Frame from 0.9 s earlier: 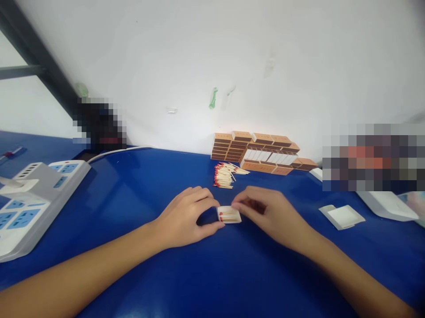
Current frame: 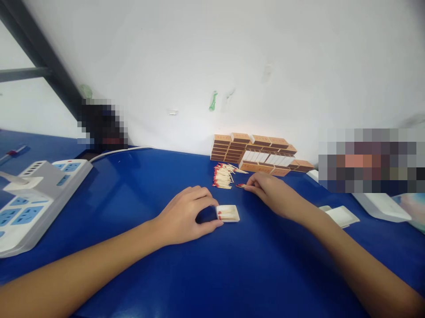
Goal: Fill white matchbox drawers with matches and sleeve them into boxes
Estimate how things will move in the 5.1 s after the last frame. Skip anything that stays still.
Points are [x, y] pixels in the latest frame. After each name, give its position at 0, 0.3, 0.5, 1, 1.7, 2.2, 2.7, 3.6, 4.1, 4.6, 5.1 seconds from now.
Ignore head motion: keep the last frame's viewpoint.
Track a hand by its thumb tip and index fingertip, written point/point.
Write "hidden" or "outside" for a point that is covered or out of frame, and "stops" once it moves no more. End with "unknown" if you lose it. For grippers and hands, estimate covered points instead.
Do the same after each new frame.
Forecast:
small pinch of red-tipped matches: [242, 186] [244, 193] [232, 208] [228, 214] [228, 215] [229, 218] hidden hidden hidden hidden hidden
red-tipped match: hidden hidden hidden hidden hidden hidden hidden [239, 170] [239, 174] [231, 200] hidden
right hand: [245, 185]/[250, 190] [247, 193]/[251, 199] [236, 206]/[240, 212] [234, 214]/[236, 214] [236, 212]/[238, 217] [234, 211]/[237, 216] [248, 193]/[251, 198] [241, 172]/[242, 173] [242, 174]/[246, 178] [236, 200]/[240, 204] [248, 177]/[255, 183]

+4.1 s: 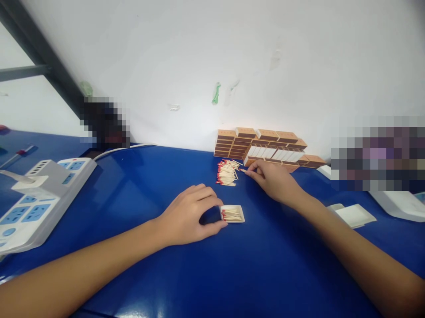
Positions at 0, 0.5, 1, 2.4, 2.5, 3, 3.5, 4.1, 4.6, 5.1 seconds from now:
white matchbox drawer: [232, 214] [230, 210] [232, 211] [229, 203] [229, 206] [228, 211] [229, 213] [233, 217] [233, 221] [231, 214]
red-tipped match: [243, 170] [235, 198] hidden hidden hidden hidden hidden hidden hidden hidden
red-tipped match: hidden hidden hidden hidden hidden hidden [245, 172] [245, 172] [247, 183] hidden
left hand: [226, 223]/[225, 209] [225, 218]/[222, 207] [226, 220]/[224, 206] [225, 212]/[222, 200] [225, 214]/[223, 202] [227, 218]/[226, 207] [227, 221]/[225, 210] [228, 226]/[227, 212] [228, 229]/[229, 209] [226, 224]/[223, 210]
right hand: [246, 171]/[250, 175] [239, 198]/[244, 202] [252, 174]/[260, 180] [233, 197]/[233, 199] [232, 200]/[233, 202] [228, 209]/[228, 212] [230, 210]/[231, 216] [250, 175]/[244, 171] [250, 182]/[252, 188] [238, 197]/[241, 200]

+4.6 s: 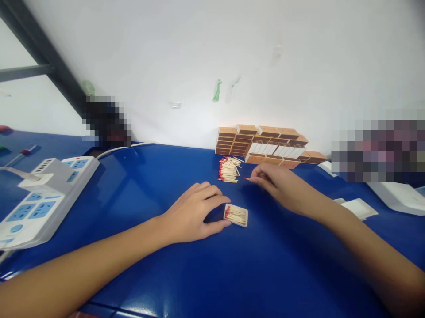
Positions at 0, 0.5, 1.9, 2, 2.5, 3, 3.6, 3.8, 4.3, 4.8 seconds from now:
white matchbox drawer: [236, 216] [233, 209] [226, 208] [226, 209] [230, 208] stops
small pinch of red-tipped matches: hidden hidden hidden hidden hidden [228, 180] [234, 191] [230, 205] stops
left hand: [231, 224]/[231, 205] [229, 219]/[225, 206] [228, 216]/[223, 202] stops
right hand: [252, 178]/[254, 184] [240, 193]/[243, 196] [227, 208]/[232, 213] [226, 209]/[231, 213] [233, 194]/[235, 199] [230, 183]/[235, 186] [238, 190]/[242, 195] [234, 203]/[237, 208] [240, 206]/[242, 208] [234, 206]/[236, 209]

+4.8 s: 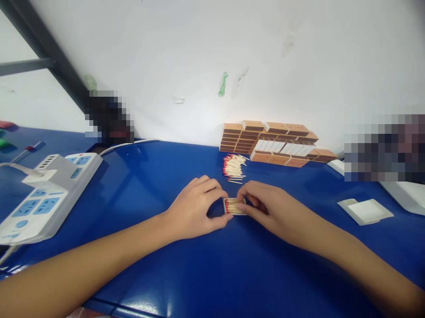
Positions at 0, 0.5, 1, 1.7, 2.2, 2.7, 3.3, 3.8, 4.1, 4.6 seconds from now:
white matchbox drawer: [235, 207] [236, 207] [236, 208] [234, 205] [235, 205] [237, 201] [236, 197] [230, 183] stops
brown matchbox sleeve: [323, 154] [323, 154] [323, 154] [323, 154] [323, 154] [323, 154] [334, 150] [255, 175] [254, 175] [252, 178]
left hand: [232, 215]/[229, 201] [232, 216]/[226, 203] [232, 218]/[227, 203] [232, 215]/[227, 202] [232, 214]/[228, 200] [233, 211]/[227, 198] [232, 207]/[229, 193] [227, 193]/[223, 180] [226, 193]/[222, 178] [227, 196]/[223, 183]
right hand: [239, 205]/[241, 207] [239, 200]/[245, 206] [238, 183]/[241, 183] [239, 203]/[241, 207] [252, 187]/[255, 190] [343, 148]/[343, 152] [339, 148]/[342, 154] [259, 169]/[260, 184] [261, 169]/[263, 185] [261, 173]/[262, 187]

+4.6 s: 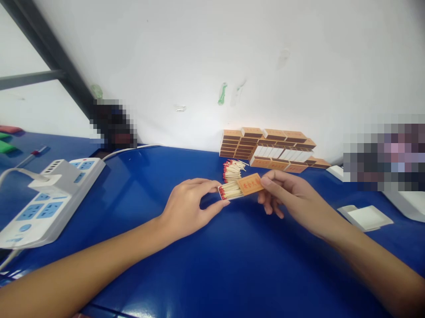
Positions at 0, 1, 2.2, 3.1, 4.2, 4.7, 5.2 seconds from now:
brown matchbox sleeve: [250, 185] [235, 203] [235, 129] stops
white matchbox drawer: [370, 218] [370, 218] [370, 218] [277, 218] [229, 205] [228, 206] [228, 209]
bunch of red-tipped matches: hidden hidden hidden hidden [232, 175] [235, 178] [228, 209]
left hand: [227, 201]/[223, 189] [242, 231]/[233, 190] [226, 151]/[226, 142] [231, 218]/[229, 203] [226, 216]/[225, 202] [226, 216]/[224, 203] [228, 219]/[224, 205]
right hand: [260, 179]/[261, 193] [242, 206]/[225, 193] [317, 151]/[320, 162] [283, 203]/[267, 202] [235, 179]/[237, 180] [246, 182]/[243, 185] [235, 210]/[232, 206]

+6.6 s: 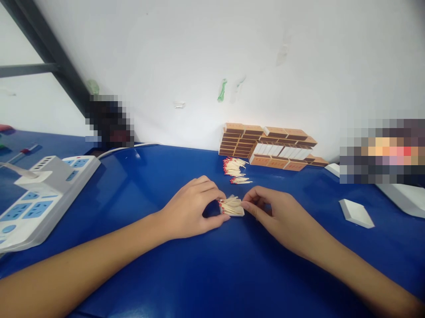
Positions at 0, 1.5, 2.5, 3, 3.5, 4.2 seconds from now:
white matchbox drawer: [231, 208] [232, 219] [232, 221] [233, 223] [238, 223] [238, 220]
bunch of red-tipped matches: [232, 207] [232, 220] [233, 219] [233, 221] [237, 222] [238, 219]
left hand: [229, 217]/[228, 203] [231, 230]/[237, 204] [233, 232]/[240, 201] [235, 234]/[241, 203] [234, 234]/[236, 214] [233, 228]/[233, 214]
right hand: [242, 201]/[243, 208] [233, 228]/[235, 229] [239, 225]/[237, 232] [238, 222]/[239, 229] [245, 224]/[252, 233] [244, 202]/[243, 204]

